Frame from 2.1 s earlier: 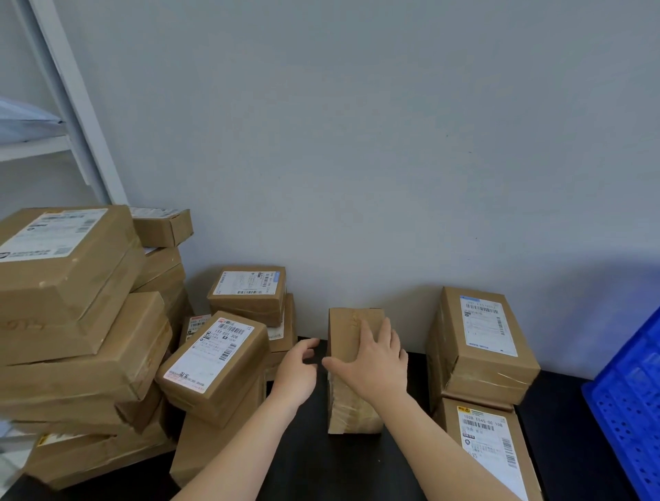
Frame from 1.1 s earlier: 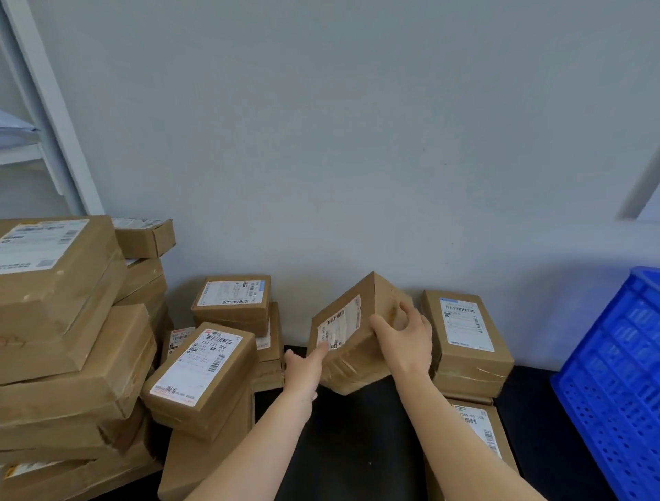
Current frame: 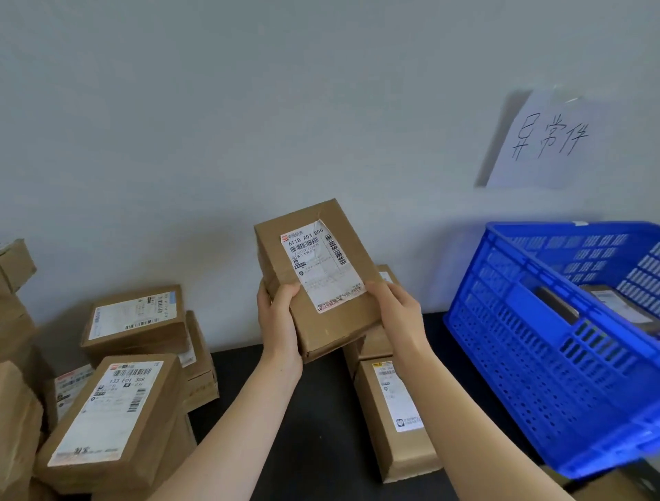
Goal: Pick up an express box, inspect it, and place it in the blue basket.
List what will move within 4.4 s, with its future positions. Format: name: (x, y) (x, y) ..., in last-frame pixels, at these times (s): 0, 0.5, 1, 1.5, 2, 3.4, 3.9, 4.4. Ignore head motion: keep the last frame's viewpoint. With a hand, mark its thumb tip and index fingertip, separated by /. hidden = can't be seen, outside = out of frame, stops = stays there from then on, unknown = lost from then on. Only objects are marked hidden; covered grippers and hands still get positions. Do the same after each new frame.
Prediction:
cardboard box with wrinkled shipping label: (320, 277) (445, 245) (643, 209) (625, 251) (551, 300) (543, 327) stops
left hand: (296, 281)/(286, 270) (437, 246)/(410, 226) (654, 212)/(627, 190) (633, 239)/(636, 238) (563, 280)/(551, 284) (552, 281)/(528, 281) (581, 231)/(564, 225) (559, 229)/(544, 217)
right hand: (368, 280)/(367, 278) (509, 252)/(506, 240) outside outside (625, 293)/(610, 298) (593, 292)/(574, 286) (596, 239)/(581, 237) (571, 236)/(553, 232)

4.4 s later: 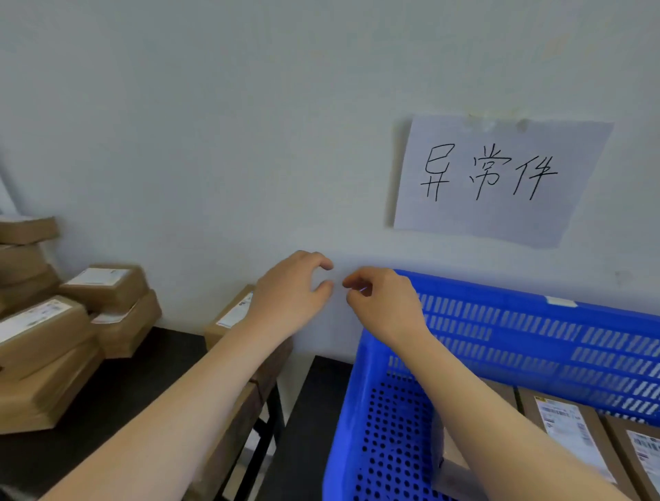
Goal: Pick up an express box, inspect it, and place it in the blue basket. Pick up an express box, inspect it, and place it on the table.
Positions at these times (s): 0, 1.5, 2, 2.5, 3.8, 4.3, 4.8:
small cardboard box with red-marked white label: (39, 335) (17, 322) (38, 335) (98, 337) (146, 391) (145, 390) (143, 384)
left hand: (330, 276)/(332, 259) (46, 310)/(49, 290) (44, 301)/(45, 290) (77, 302)/(90, 291) (130, 370)/(141, 355) (128, 369)/(138, 359) (125, 350)/(135, 350)
right hand: (352, 289)/(341, 280) (74, 326)/(79, 317) (47, 314)/(86, 324) (109, 309)/(131, 318) (135, 370)/(173, 358) (135, 369)/(173, 360) (137, 368)/(168, 363)

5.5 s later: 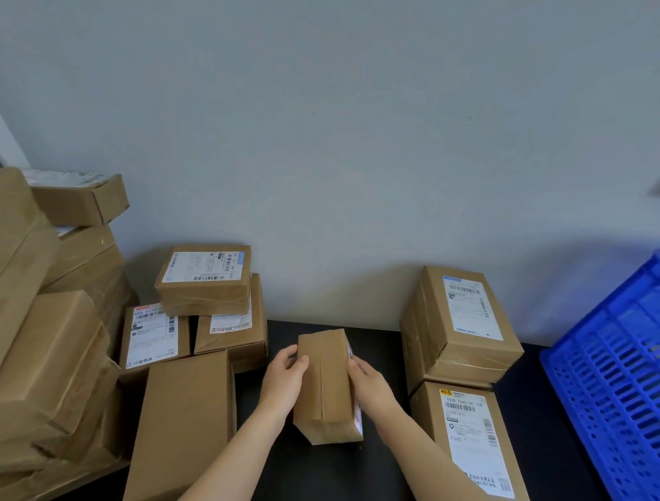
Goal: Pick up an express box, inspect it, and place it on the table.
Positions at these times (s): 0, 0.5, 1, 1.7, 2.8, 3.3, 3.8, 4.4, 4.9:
small cardboard box with red-marked white label: (328, 386) (328, 386) (328, 386) (329, 386) (338, 372) (335, 387) stops
left hand: (306, 354)/(297, 342) (326, 367)/(304, 353) (325, 369)/(303, 352) (325, 368)/(305, 354) (321, 345)/(306, 345) (332, 370)/(306, 351) (332, 374)/(306, 353) (331, 373)/(303, 353) (326, 356)/(304, 350)
right hand: (348, 359)/(350, 353) (328, 374)/(348, 361) (328, 373)/(347, 361) (330, 373)/(348, 362) (339, 353)/(372, 348) (336, 370)/(356, 369) (337, 371)/(355, 371) (338, 372)/(355, 372) (342, 373)/(356, 372)

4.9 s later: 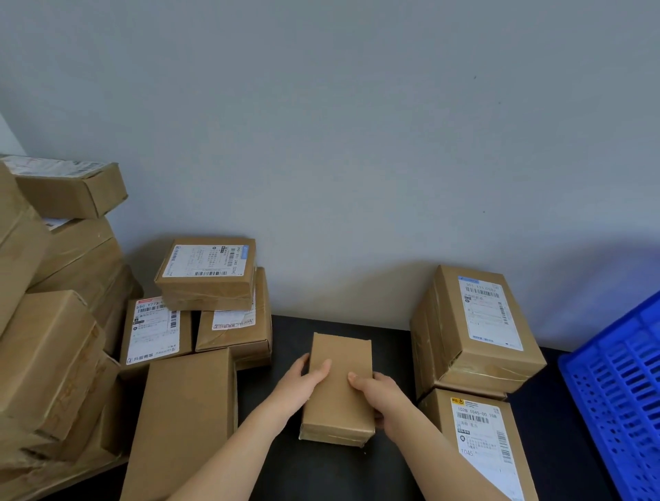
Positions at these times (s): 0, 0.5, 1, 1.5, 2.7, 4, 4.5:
small cardboard box with red-marked white label: (338, 388) (343, 380) (342, 379) (339, 383) (342, 384) (343, 385) (343, 364)
left hand: (332, 358)/(309, 350) (342, 352)/(315, 343) (341, 345)/(306, 338) (338, 361)/(316, 338) (338, 365)/(319, 340) (307, 359)/(305, 347) (315, 318)/(314, 336)
right hand: (348, 376)/(362, 374) (357, 367)/(371, 363) (346, 355)/(369, 340) (342, 365)/(359, 357) (343, 370)/(360, 360) (324, 376)/(369, 328) (336, 341)/(371, 317)

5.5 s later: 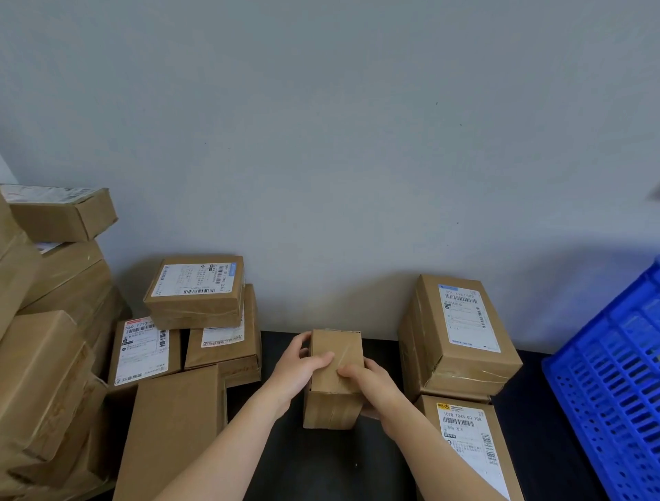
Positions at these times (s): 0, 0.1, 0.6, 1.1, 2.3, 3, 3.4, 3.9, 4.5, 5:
small cardboard box with red-marked white label: (334, 378) (334, 377) (334, 379) (334, 379) (340, 363) (345, 348) (349, 361) (343, 382) stops
left hand: (334, 352)/(316, 331) (334, 351)/(316, 331) (333, 353)/(316, 333) (331, 353)/(314, 332) (308, 348)/(306, 356) (314, 328)/(313, 337) (328, 331)/(325, 353) (334, 350)/(311, 341) (337, 352)/(325, 334) (325, 351)/(323, 333)
right hand: (335, 365)/(351, 356) (335, 367)/(351, 359) (337, 367)/(354, 358) (334, 368)/(352, 358) (337, 415)/(357, 383) (344, 377)/(365, 346) (354, 343)/(369, 343) (344, 354)/(360, 347) stops

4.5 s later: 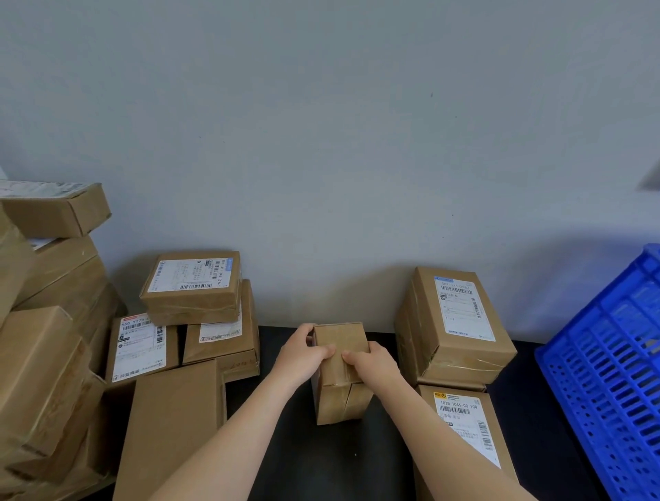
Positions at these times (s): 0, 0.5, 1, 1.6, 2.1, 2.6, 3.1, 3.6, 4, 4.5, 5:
small cardboard box with red-marked white label: (341, 373) (342, 372) (342, 373) (343, 371) (344, 317) (346, 310) (377, 347) (432, 399) (454, 427) (486, 434) (484, 432)
left hand: (335, 344)/(323, 327) (323, 343)/(321, 326) (309, 329)/(310, 323) (300, 338)/(302, 330) (304, 316)/(270, 324) (332, 299)/(313, 291) (344, 311)/(351, 317) (389, 357)/(405, 365) (415, 377)/(421, 392) (446, 384)/(469, 398) (435, 342)/(434, 348)
right hand: (342, 349)/(355, 343) (341, 350)/(355, 344) (345, 347)/(360, 330) (329, 358)/(363, 313) (355, 307)/(397, 295) (387, 291)/(395, 281) (409, 323)/(411, 323) (477, 372)/(475, 380) (501, 393)/(501, 406) (535, 394)/(532, 417) (536, 357)/(519, 359)

